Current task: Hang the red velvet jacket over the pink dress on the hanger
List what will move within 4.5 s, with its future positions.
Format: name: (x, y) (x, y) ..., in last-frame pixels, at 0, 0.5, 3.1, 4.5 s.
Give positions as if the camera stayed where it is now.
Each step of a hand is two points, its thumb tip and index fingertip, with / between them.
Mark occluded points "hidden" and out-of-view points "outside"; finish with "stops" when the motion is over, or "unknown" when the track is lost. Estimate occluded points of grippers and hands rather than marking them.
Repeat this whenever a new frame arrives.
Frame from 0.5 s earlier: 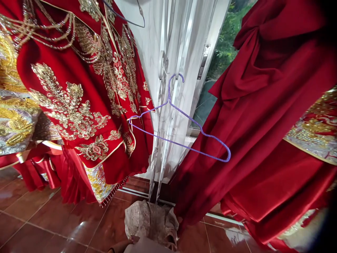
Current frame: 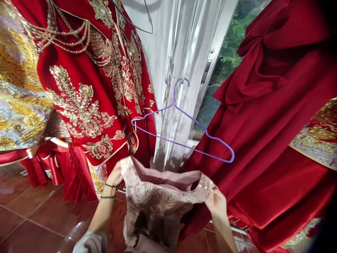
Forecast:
pink brocade dress: (161, 200) (151, 174) (167, 178) (167, 178)
left hand: (132, 168)/(132, 161) (134, 125)/(132, 123) (129, 165)/(130, 159) (150, 182)/(158, 166)
right hand: (207, 187)/(201, 185) (184, 161)/(186, 149) unknown

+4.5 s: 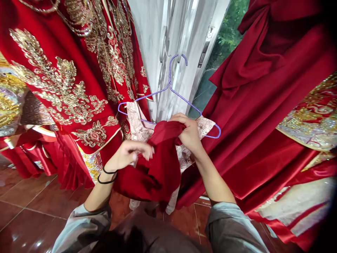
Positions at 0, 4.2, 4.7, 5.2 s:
red velvet jacket: (155, 165) (118, 156) (121, 154) (133, 150)
right hand: (171, 126)/(166, 125) (121, 111)/(132, 117) (132, 102)/(141, 108) (144, 103)/(153, 109)

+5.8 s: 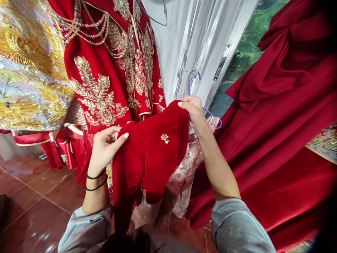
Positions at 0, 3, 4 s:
red velvet jacket: (148, 155) (161, 142) (168, 142)
left hand: (129, 136)/(127, 136) (158, 116)/(160, 110) (204, 131)/(208, 127)
right hand: (177, 102)/(186, 108) (225, 119)/(218, 115) (191, 158)/(196, 143)

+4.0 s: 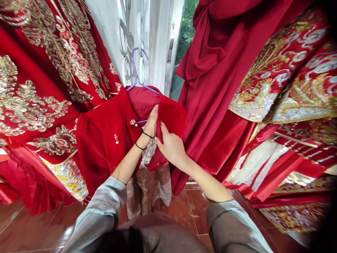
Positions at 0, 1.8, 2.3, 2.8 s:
red velvet jacket: (132, 130) (144, 131) stops
left hand: (163, 112)/(166, 108) (117, 131)/(131, 136) (120, 133)/(123, 135) (116, 126)/(118, 125)
right hand: (156, 140)/(158, 124) (121, 151)/(125, 133) (170, 162)/(165, 168) (173, 159)/(175, 166)

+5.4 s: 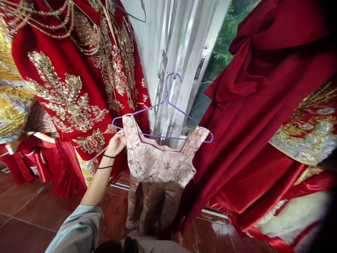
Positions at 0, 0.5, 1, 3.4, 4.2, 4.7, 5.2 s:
pink brocade dress: (157, 176) (157, 176) (159, 173) (148, 186) (155, 178) (164, 169) (165, 166)
purple wire hanger: (165, 116) (165, 116) (167, 115) (173, 115) (173, 115) (169, 115) (165, 115)
left hand: (125, 133)/(127, 131) (116, 126)/(121, 126) (131, 118)/(131, 116) unknown

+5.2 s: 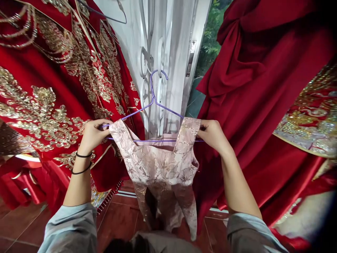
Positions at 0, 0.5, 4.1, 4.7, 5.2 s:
pink brocade dress: (161, 176) (157, 176) (180, 148) stops
red velvet jacket: hidden hidden (140, 193) (102, 179) (73, 212)
left hand: (115, 127)/(114, 125) (117, 126)/(119, 126) (114, 163)/(104, 160) (31, 155)/(39, 148) outside

